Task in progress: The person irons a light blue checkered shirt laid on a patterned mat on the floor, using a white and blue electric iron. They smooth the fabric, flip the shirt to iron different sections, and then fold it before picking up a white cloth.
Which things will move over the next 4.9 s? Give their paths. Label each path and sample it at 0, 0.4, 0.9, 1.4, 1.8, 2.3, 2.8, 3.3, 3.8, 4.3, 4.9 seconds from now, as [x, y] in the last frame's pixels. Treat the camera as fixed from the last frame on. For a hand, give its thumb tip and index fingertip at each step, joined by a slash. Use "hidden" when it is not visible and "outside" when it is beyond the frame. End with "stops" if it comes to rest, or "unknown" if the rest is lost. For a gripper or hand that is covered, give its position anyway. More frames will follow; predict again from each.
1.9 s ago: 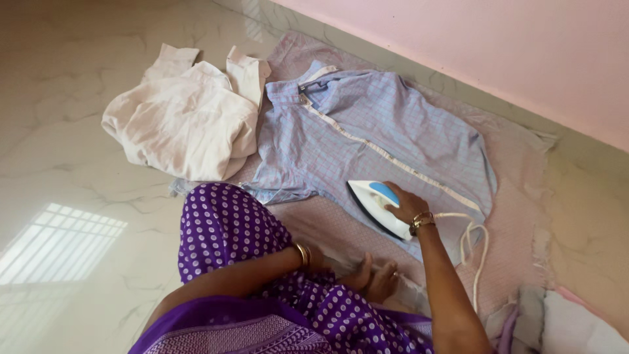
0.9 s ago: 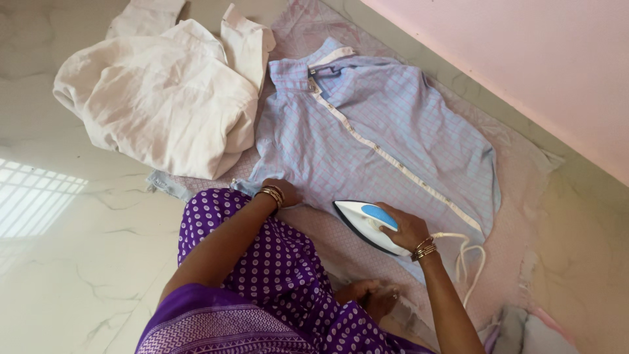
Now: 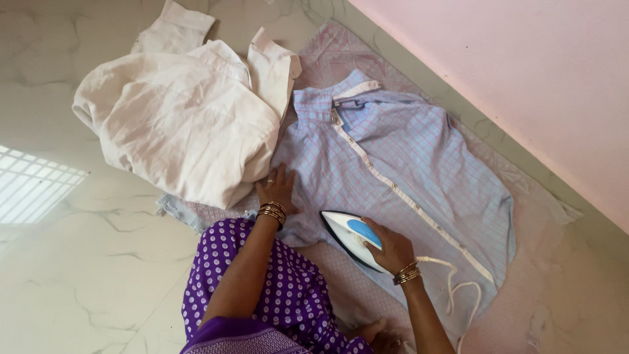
white and blue electric iron: [355, 238] [346, 225] [334, 208] [326, 198] [326, 197] [319, 187] [319, 178] [325, 169] [337, 163] [343, 187] [347, 191]
left hand: [301, 213]/[293, 169] [294, 196]/[291, 163] [284, 182]/[290, 156] [287, 165]/[275, 153] [275, 159]/[269, 154] [275, 157]/[268, 156] [275, 157]/[269, 154] [276, 157]/[269, 157] [275, 159]/[268, 158] [274, 162]/[269, 158] [302, 164]/[295, 149]
right hand: [365, 242]/[364, 217] [355, 229]/[356, 203] [343, 212]/[344, 186] [334, 200]/[338, 175] [332, 201]/[336, 172] [324, 190]/[328, 162] [324, 178]/[330, 151] [329, 169]/[341, 143] [338, 159]/[358, 137] [346, 184]/[368, 163] [350, 186]/[373, 167]

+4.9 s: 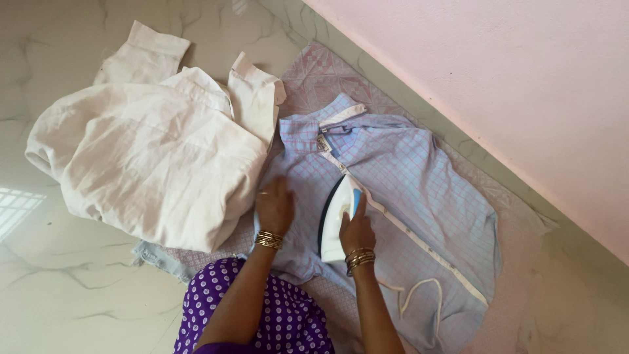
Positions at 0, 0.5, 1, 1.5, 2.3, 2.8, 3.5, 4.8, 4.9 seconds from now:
white and blue electric iron: [340, 217] [356, 240] [364, 232] [382, 261] [410, 283] [432, 308] stops
left hand: [292, 194]/[283, 178] [313, 211]/[311, 189] [312, 211]/[310, 189] [310, 212]/[308, 190] [334, 237]/[332, 214] [371, 261]/[368, 236] [369, 260]/[367, 236] stops
right hand: [344, 214]/[366, 193] [361, 239]/[382, 219] [368, 229]/[390, 211] [387, 260]/[410, 243] [413, 280]/[435, 264] [435, 306]/[457, 291] [463, 341]/[457, 338] outside outside

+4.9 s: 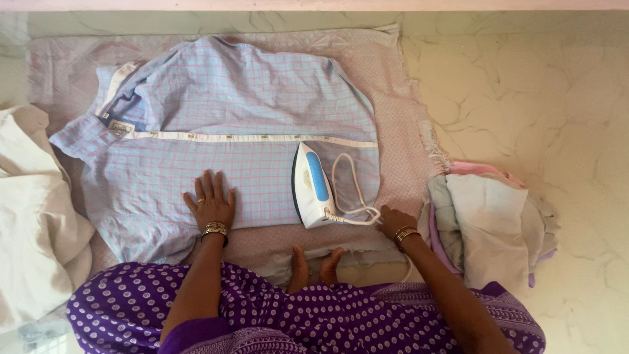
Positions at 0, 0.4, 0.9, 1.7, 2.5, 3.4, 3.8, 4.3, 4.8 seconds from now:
white and blue electric iron: [313, 186] [313, 186] [313, 186] [313, 186] [313, 186] [329, 202] [363, 192] [377, 185] [405, 189]
right hand: [380, 226]/[386, 218] [415, 197]/[418, 190] [378, 191]/[378, 184] [513, 288]/[517, 293] [372, 207]/[370, 197] [338, 200]/[335, 171] [372, 188]/[376, 161] [387, 180]/[391, 154] [415, 182]/[433, 163]

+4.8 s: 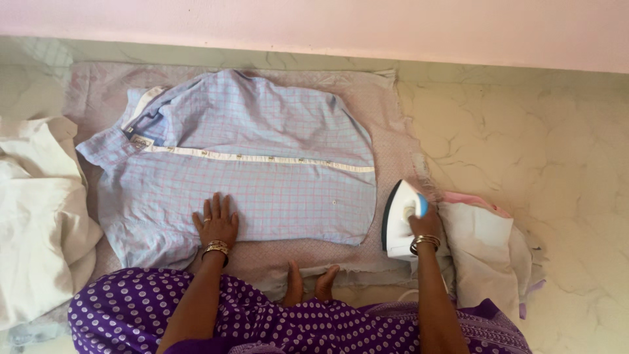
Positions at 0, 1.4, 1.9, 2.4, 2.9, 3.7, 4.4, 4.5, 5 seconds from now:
white and blue electric iron: [404, 218] [420, 211] stops
light blue checkered shirt: [233, 164] [251, 172] [253, 171] [265, 190] [280, 201] [273, 188] [269, 191] [262, 188] [247, 196]
left hand: [234, 213]/[226, 195] [140, 233]/[102, 225] [137, 234]/[134, 234] [155, 279]/[149, 285] [172, 274]/[164, 268] [168, 133]/[156, 126] [173, 126]/[170, 124] [164, 139]/[165, 133] [134, 167]/[129, 160]
right hand: [412, 210]/[429, 193] [347, 248]/[341, 232] [351, 231]/[349, 223] [384, 237]/[379, 238] [362, 249]/[352, 245] [273, 221]/[277, 220] [278, 223]/[283, 224] [275, 223]/[280, 223] [271, 216]/[275, 216]

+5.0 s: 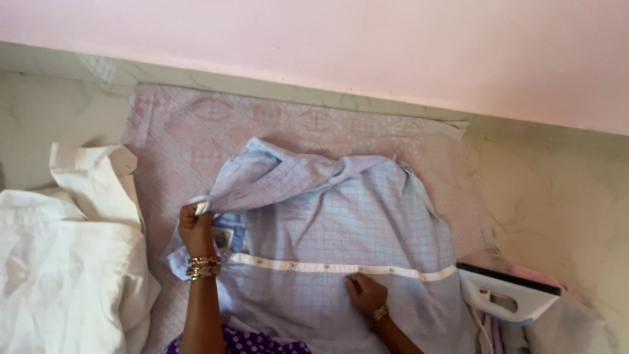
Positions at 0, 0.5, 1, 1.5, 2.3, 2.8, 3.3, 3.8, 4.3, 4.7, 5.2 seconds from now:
light blue checkered shirt: [319, 251] [315, 245] [313, 244] [313, 248] [310, 254] [318, 251] [318, 249] [297, 232] [307, 233] [317, 233] [322, 234]
left hand: [210, 214]/[205, 206] [185, 213]/[184, 206] [175, 215]/[177, 215] [170, 220]/[175, 218] [183, 221]/[183, 221] [210, 222]/[218, 224] [219, 221]/[221, 228] [210, 207]/[210, 210] [212, 213]/[208, 211] stops
right hand: [347, 279]/[351, 278] [335, 159]/[329, 156] [382, 243]/[382, 243] [345, 187]/[354, 188] [416, 231]/[417, 228] [471, 226]/[468, 219] [370, 177]/[371, 173] [258, 110]/[260, 98] [349, 204]/[353, 191] [423, 185]/[436, 185] [381, 172]/[393, 156]

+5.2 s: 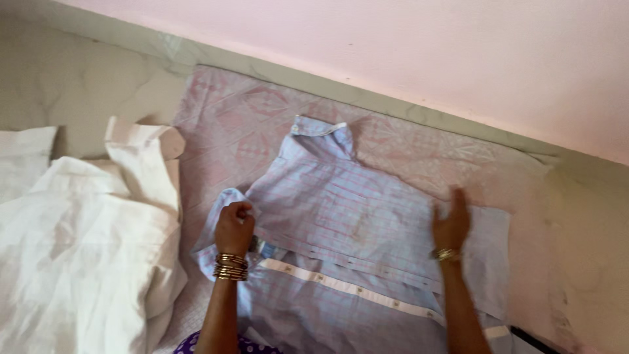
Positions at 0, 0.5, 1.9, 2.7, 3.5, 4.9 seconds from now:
light blue checkered shirt: [359, 258] [342, 245] [336, 253] [352, 253] [358, 243] [357, 250]
left hand: [249, 216]/[246, 206] [246, 215]/[235, 198] [243, 210]/[245, 200] [254, 213]/[247, 200] [311, 226]/[307, 201] [314, 227]/[311, 201]
right hand: [435, 201]/[453, 186] [339, 141]/[341, 140] [250, 241]/[247, 226] [502, 276]/[518, 273] [444, 234]/[447, 223] [483, 250]/[499, 241]

